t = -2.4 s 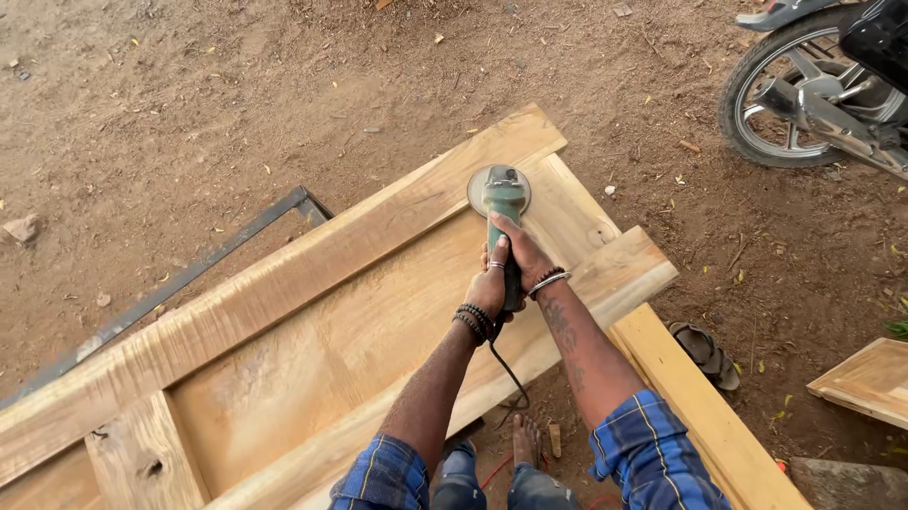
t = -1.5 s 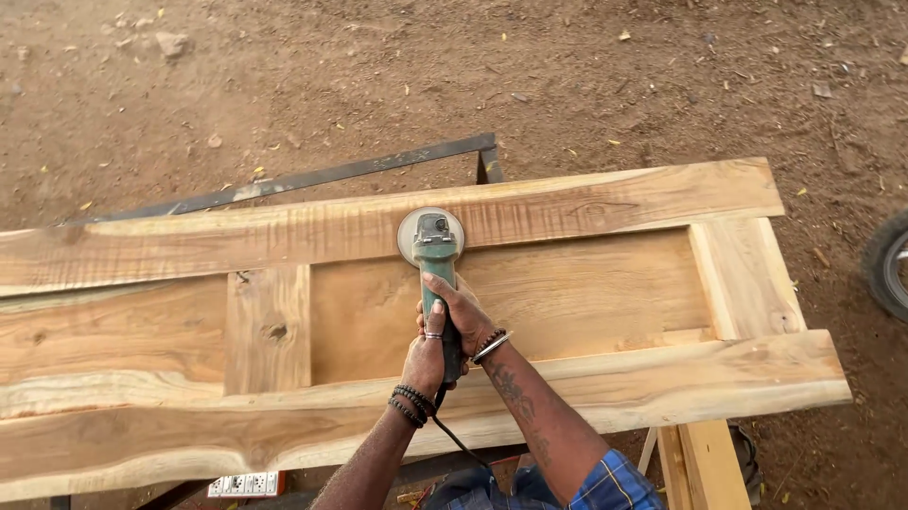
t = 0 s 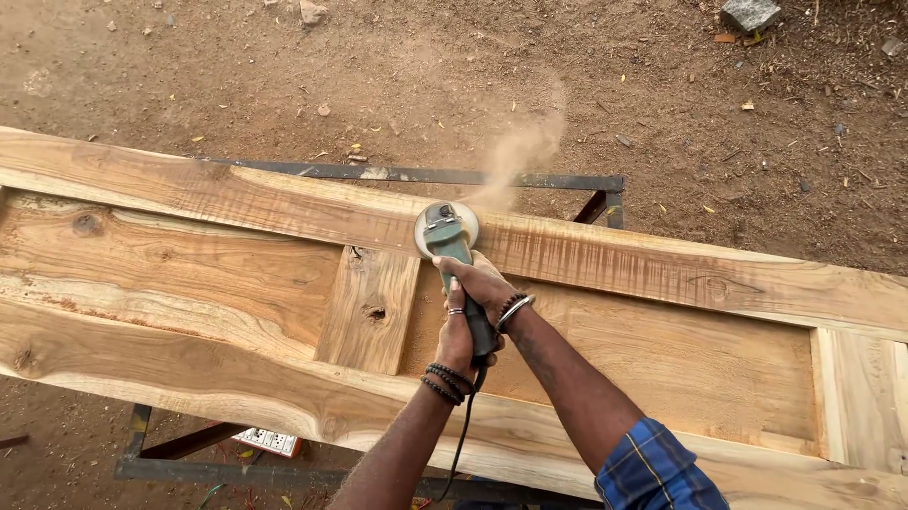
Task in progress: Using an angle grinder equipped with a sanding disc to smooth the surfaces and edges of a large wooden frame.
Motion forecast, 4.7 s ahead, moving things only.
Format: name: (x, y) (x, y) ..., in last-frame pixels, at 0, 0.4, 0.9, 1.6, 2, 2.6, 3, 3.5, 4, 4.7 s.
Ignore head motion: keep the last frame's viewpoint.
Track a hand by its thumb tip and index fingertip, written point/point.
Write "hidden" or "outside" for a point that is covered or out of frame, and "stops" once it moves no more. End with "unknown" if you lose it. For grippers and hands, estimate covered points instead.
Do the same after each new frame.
teal angle grinder with sanding disc: (455, 265) (521, 272) (640, 301) (855, 348) (622, 294) (438, 241) (542, 249) (684, 271) (845, 321) (540, 282)
left hand: (452, 283)/(491, 313) (518, 293)/(553, 330) (645, 323)/(672, 368) (860, 366)/(843, 413) (618, 323)/(632, 358) (428, 263)/(469, 284) (539, 271)/(577, 300) (689, 292)/(718, 332) (848, 335)/(853, 386) (535, 314)/(556, 350)
right hand: (437, 261)/(447, 264) (505, 269)/(509, 272) (633, 296)/(628, 302) (839, 336)/(807, 350) (623, 296)/(608, 295) (420, 239)/(428, 247) (529, 245)/(530, 253) (678, 267)/(667, 275) (841, 312)/(810, 323) (541, 287)/(531, 288)

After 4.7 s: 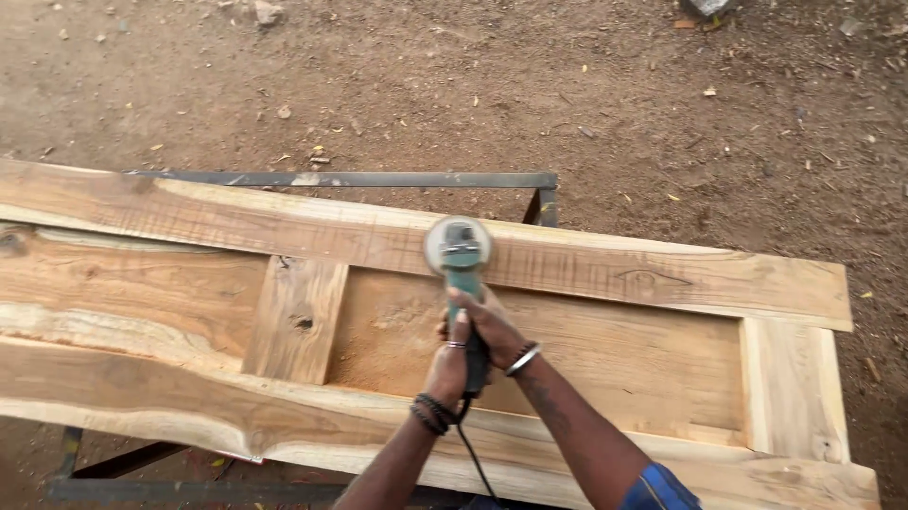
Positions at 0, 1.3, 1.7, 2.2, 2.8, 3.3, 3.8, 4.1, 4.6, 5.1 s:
teal angle grinder with sanding disc: (463, 288) (535, 321) (636, 343) (752, 328) (559, 294) (391, 286) (322, 317) (477, 326) (759, 361) (766, 358)
left hand: (459, 320)/(486, 356) (526, 349)/(563, 389) (630, 368)/(660, 417) (759, 342)/(737, 394) (558, 319)/(559, 367) (386, 315)/(409, 356) (318, 347)/(363, 376) (466, 350)/(493, 398) (762, 374)/(736, 420) (769, 377)/(738, 421)
right hand: (455, 294)/(454, 294) (517, 320)/(524, 323) (623, 342)/(622, 345) (743, 317)/(724, 328) (550, 295)/(543, 300) (372, 292)/(379, 292) (297, 320)/(314, 324) (464, 322)/(468, 323) (761, 348)/(726, 358) (766, 350)/(727, 360)

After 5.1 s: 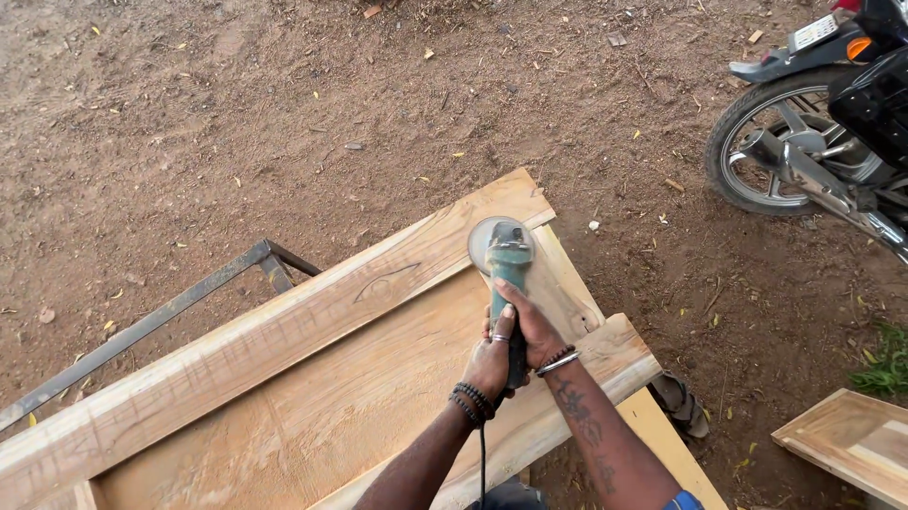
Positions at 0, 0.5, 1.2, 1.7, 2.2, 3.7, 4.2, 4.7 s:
teal angle grinder with sanding disc: (506, 288) (536, 286) (580, 326) (618, 377) (554, 323) (616, 427) (474, 289) (526, 356)
left hand: (507, 308)/(523, 352) (531, 306)/(549, 349) (577, 345)/(587, 361) (609, 400)/(619, 431) (545, 348)/(556, 373) (603, 446)/(607, 487) (470, 312)/(492, 360) (515, 381)/(536, 422)
right hand: (501, 281)/(489, 306) (526, 281)/(517, 305) (572, 320)/(566, 336) (608, 372)/(601, 380) (551, 320)/(542, 325) (607, 415)/(595, 424) (464, 286)/(461, 307) (513, 352)/(509, 370)

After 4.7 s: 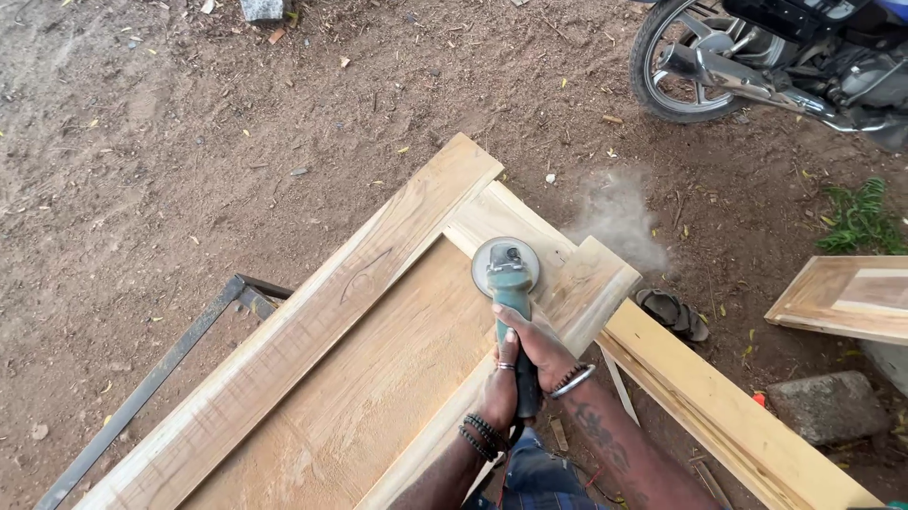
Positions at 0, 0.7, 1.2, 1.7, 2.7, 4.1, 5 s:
teal angle grinder with sanding disc: (512, 312) (557, 360) (440, 356) (438, 366) (357, 494) (308, 509) (440, 364)
left hand: (507, 337)/(538, 372) (552, 390)/(566, 411) (445, 384)/(488, 399) (447, 395)/(487, 410) outside/(423, 485) outside (453, 397)/(465, 395)
right hand: (498, 310)/(500, 331) (539, 368)/(542, 361) (424, 371)/(431, 359) (425, 379)/(433, 380) outside/(349, 490) outside/(312, 508) (434, 365)/(435, 370)

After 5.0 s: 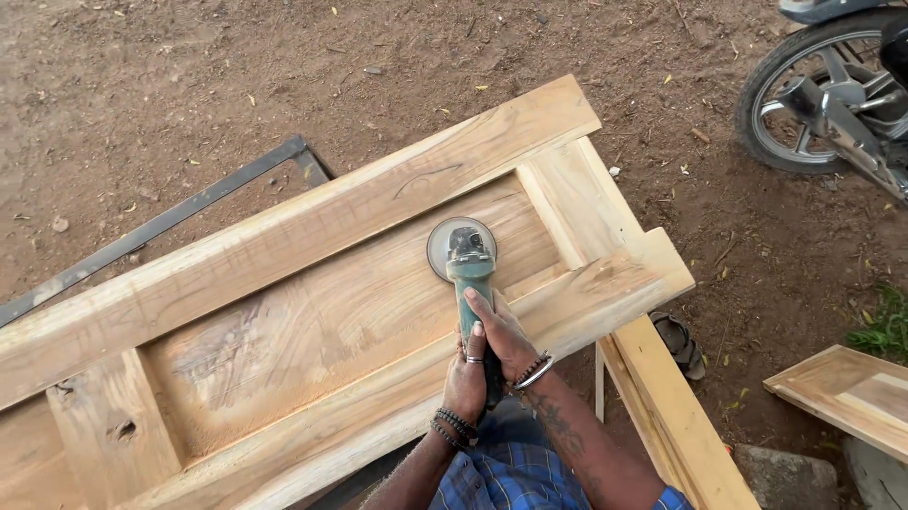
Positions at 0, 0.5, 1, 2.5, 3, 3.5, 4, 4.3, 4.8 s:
teal angle grinder with sanding disc: (472, 293) (322, 370) (238, 423) (330, 383) (222, 441) (471, 318) (506, 308) (469, 322) (374, 382)
left hand: (476, 326)/(482, 331) (329, 406)/(361, 411) (238, 457)/(292, 440) (329, 415)/(362, 426) (223, 477)/(282, 463) (457, 346)/(480, 384) (494, 335)/(503, 368) (463, 354)/(471, 374) (368, 419)/(390, 428)
right hand: (471, 290)/(466, 297) (306, 376)/(317, 375) (207, 439)/(238, 425) (315, 386)/(323, 388) (200, 450)/(225, 443) (462, 316)/(459, 318) (506, 306)/(494, 312) (469, 323)/(460, 328) (363, 387)/(366, 382)

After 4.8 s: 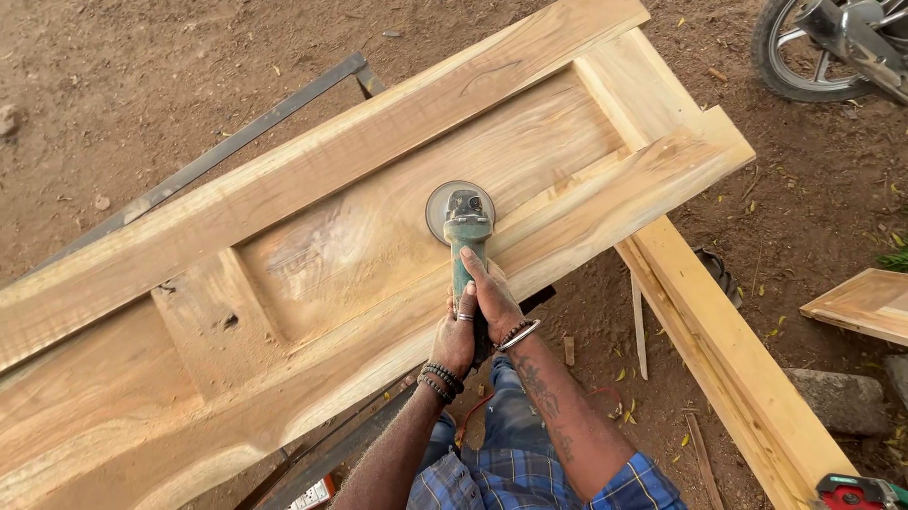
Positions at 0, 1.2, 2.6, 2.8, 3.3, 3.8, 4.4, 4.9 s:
teal angle grinder with sanding disc: (468, 256) (378, 306) (199, 343) (236, 383) (336, 477) (544, 337) (419, 452) outside
left hand: (468, 286)/(478, 312) (379, 340)/(424, 364) (206, 361)/(270, 372) (246, 408)/(308, 414) (355, 508)/(407, 495) (537, 388)/(559, 418) outside outside
right hand: (467, 249)/(460, 259) (363, 311)/(377, 324) (175, 351)/(199, 356) (216, 395)/(238, 400) outside/(331, 485) (535, 331)/(541, 335) (411, 459)/(419, 427) outside

